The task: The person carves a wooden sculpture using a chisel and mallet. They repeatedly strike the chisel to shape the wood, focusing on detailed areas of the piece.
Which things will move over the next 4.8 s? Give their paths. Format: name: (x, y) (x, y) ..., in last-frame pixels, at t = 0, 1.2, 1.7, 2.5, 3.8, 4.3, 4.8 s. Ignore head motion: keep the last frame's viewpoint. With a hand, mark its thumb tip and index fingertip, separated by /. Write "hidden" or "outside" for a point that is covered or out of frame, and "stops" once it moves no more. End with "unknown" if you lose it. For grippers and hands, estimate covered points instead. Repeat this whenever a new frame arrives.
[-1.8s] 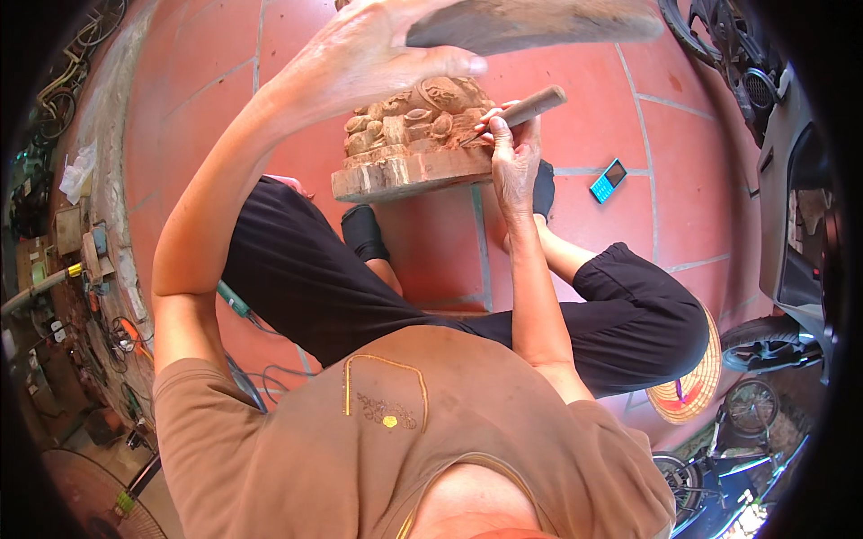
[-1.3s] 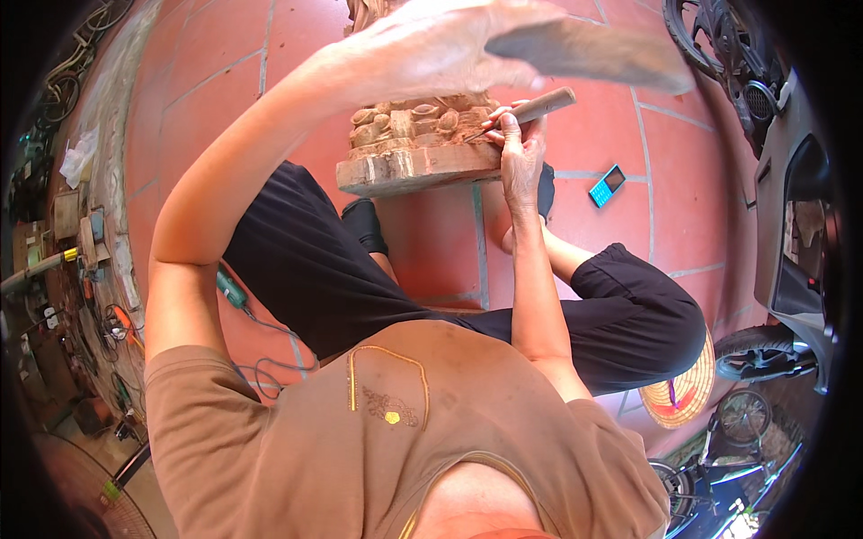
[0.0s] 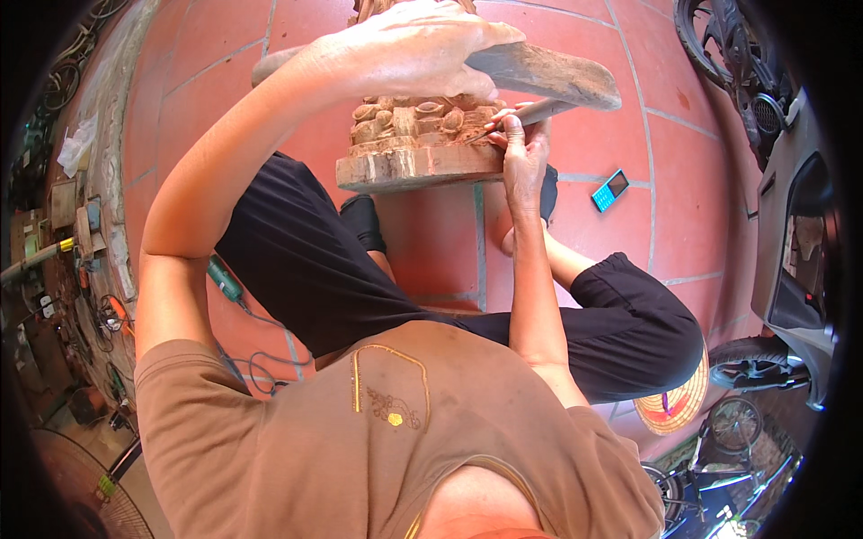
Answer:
long flat wooden mallet: (502, 63) (429, 19) (457, 14) (505, 28) (422, 29) (447, 39) (415, 42)
wooden-handled chisel: (526, 116) (543, 114) (520, 108) (518, 108) (517, 108) (481, 102) (499, 95)
left hand: (486, 78)/(516, 22) (432, 50)/outside (440, 52)/outside (483, 69)/(496, 2) (412, 61)/(409, 0) (425, 81)/(420, 24) (393, 90)/(384, 31)
right hand: (504, 112)/(513, 102) (522, 111)/(532, 103) (493, 112)/(505, 99) (493, 111)/(502, 99) (484, 114)/(504, 103) (447, 127)/(463, 111) (470, 118)/(476, 99)

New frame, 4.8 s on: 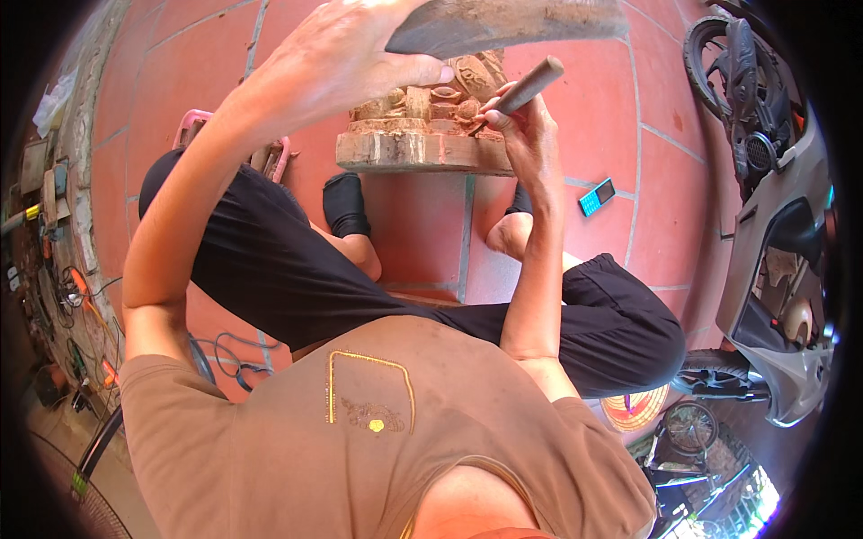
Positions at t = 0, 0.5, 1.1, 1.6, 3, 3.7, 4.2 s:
long flat wooden mallet: (472, 24) (460, 41) (480, 40) (446, 16) (463, 35) (444, 34) hidden
wooden-handled chisel: (520, 93) (521, 89) (498, 92) (498, 87) (484, 97) (510, 91) (528, 117)
left hand: (439, 70)/(437, 4) (434, 101)/(425, 30) (446, 105)/(438, 22) (455, 84)/outside (439, 98)/(431, 2) (420, 90)/(402, 15) unknown
right hand: (486, 110)/(496, 92) (488, 106)/(501, 93) (475, 108)/(486, 87) (474, 110)/(488, 86) (460, 117)/(473, 94) (476, 102)/(490, 84) (514, 117)/(533, 97)

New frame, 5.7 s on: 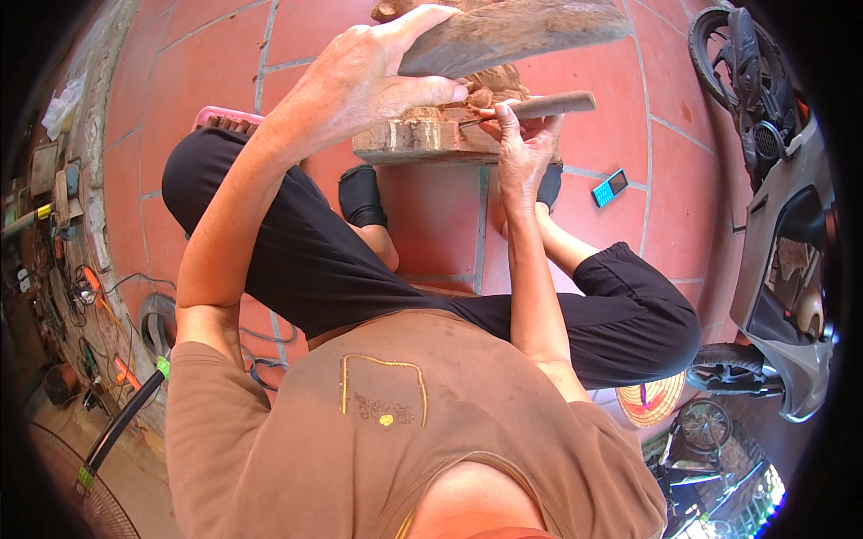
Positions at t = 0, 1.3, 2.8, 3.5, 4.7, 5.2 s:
long flat wooden mallet: (479, 38) (514, 22) (518, 39) (497, 51) (537, 32) (539, 21)
left hand: (452, 89)/(448, 19) (487, 60)/outside (502, 75)/(530, 16) (465, 81)/(498, 24) (507, 70)/(525, 9) (523, 54)/outside
right hand: (499, 104)/(526, 96) (483, 98)/(510, 90) (484, 96)/(509, 96) (499, 98)/(520, 98) (496, 98)/(519, 101) (505, 102)/(523, 102)

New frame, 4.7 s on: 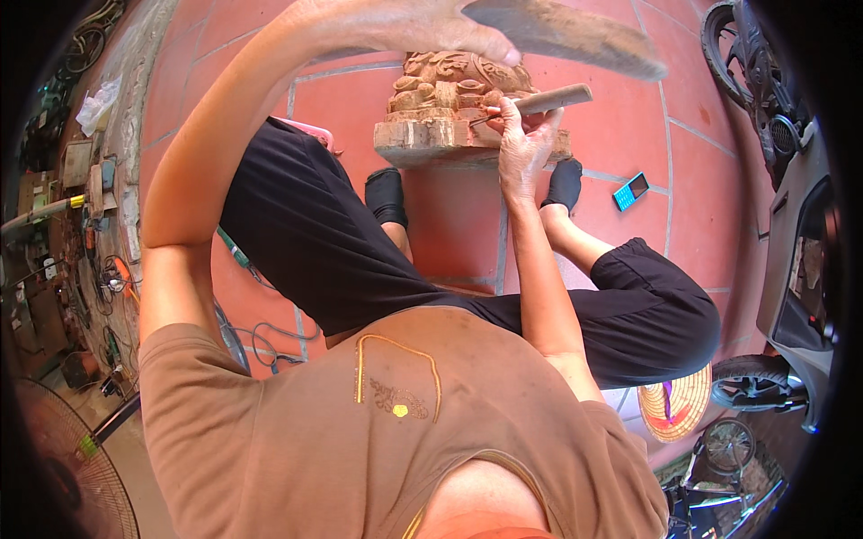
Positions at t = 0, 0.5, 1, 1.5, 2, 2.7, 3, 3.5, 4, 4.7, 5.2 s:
long flat wooden mallet: (519, 23) (522, 14) (502, 15) (507, 23) (515, 57) (552, 30) (530, 51) (531, 56) (542, 57) (553, 55) (513, 59)
wooden-handled chisel: (534, 104) (539, 109) (541, 119) (543, 119) (537, 117) (541, 116) (537, 113) (535, 114) (536, 111) (517, 112) (516, 111)
left hand: (494, 57)/(510, 5) (508, 43)/outside (484, 43)/outside (496, 54)/outside (491, 79)/(518, 23) (551, 69)/outside (491, 85)/(495, 24) (489, 79)/(511, 29) (504, 82)/(557, 27) (511, 87)/(580, 30) (475, 94)/(529, 32)
right hand: (504, 96)/(526, 98) (514, 100)/(532, 101) (519, 109)/(535, 110) (520, 109)/(539, 110) (511, 108)/(534, 105) (514, 108)/(538, 106) (506, 107)/(531, 104) (504, 106)/(530, 102) (501, 106)/(523, 96) (492, 109)/(513, 99) (486, 110)/(510, 96)

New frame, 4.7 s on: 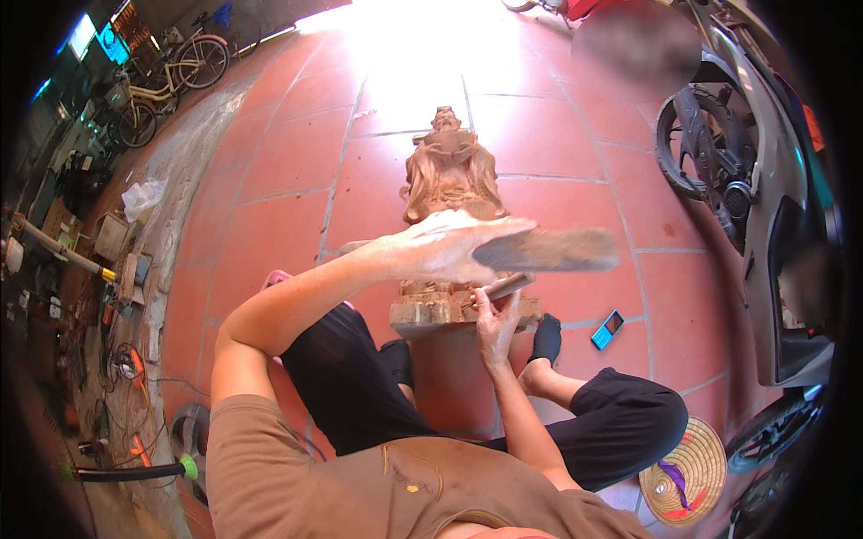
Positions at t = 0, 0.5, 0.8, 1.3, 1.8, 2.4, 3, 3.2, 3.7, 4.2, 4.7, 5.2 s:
long flat wooden mallet: (510, 251) (486, 256) (489, 222) (466, 219) (456, 210) (469, 209) (482, 234) (479, 233) (477, 236) (491, 249) (519, 249) (522, 243)
wooden-handled chisel: (498, 290) (498, 288) (520, 284) (525, 309) (508, 257) (511, 271) (523, 287) (524, 291) (523, 296) (518, 291) stops
left hand: (483, 279)/(527, 226) (462, 285)/(498, 231) (471, 255)/(496, 203) (453, 245)/(474, 198) (447, 245)/(465, 195) (465, 236)/(473, 179) (473, 265)/(489, 205) (469, 266)/(485, 206) (471, 270)/(486, 210) (475, 279)/(499, 220) (499, 280)/(526, 223) (509, 277)/(528, 215)
right hand: (479, 290)/(495, 279) (475, 290)/(493, 277) (497, 276)/(506, 276) (508, 302)/(522, 299) (485, 261)/(497, 248) (483, 277)/(498, 265) (504, 285)/(518, 276) (508, 287)/(520, 281) (507, 292)/(517, 286) (499, 288)/(512, 281) stops

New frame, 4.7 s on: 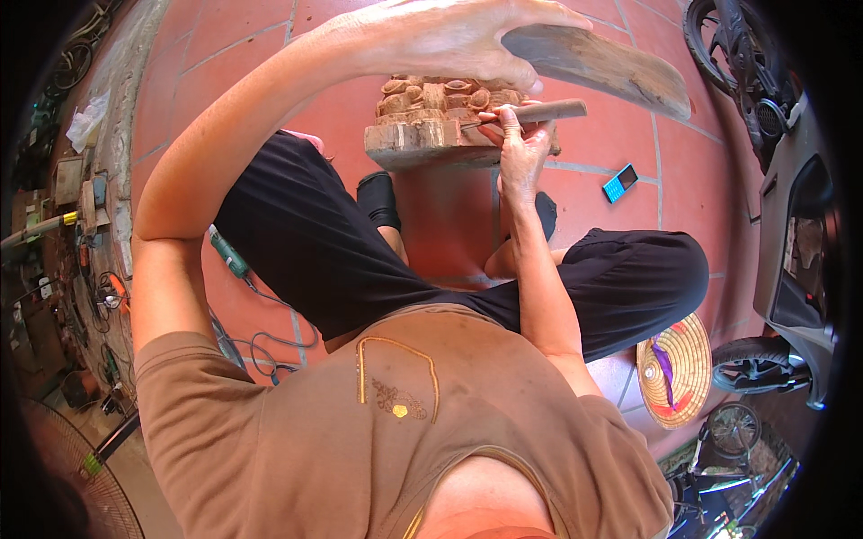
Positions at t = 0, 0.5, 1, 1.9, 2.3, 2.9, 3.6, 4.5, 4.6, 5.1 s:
long flat wooden mallet: (553, 51) (554, 46) (482, 9) (445, 7) (447, 15) (474, 58) (457, 32) (466, 60) (464, 59) (471, 33)
wooden-handled chisel: (530, 113) (524, 112) (524, 109) (504, 98) (506, 101) (496, 104) (509, 103) (496, 104) (496, 104) (502, 96)
left hand: (524, 88)/(559, 24) (537, 85)/(560, 17) (469, 45)/outside (403, 38)/outside (430, 51)/outside (448, 81)/(483, 21) (434, 68)/outside (469, 87)/(507, 10) (460, 85)/(500, 13) (448, 65)/(478, 6)
right hand: (505, 108)/(521, 102) (497, 109)/(515, 100) (500, 104)/(516, 95) (473, 99)/(493, 86) (476, 103)/(496, 89) (465, 107)/(483, 93) (480, 101)/(499, 91) (472, 102)/(492, 90) stops

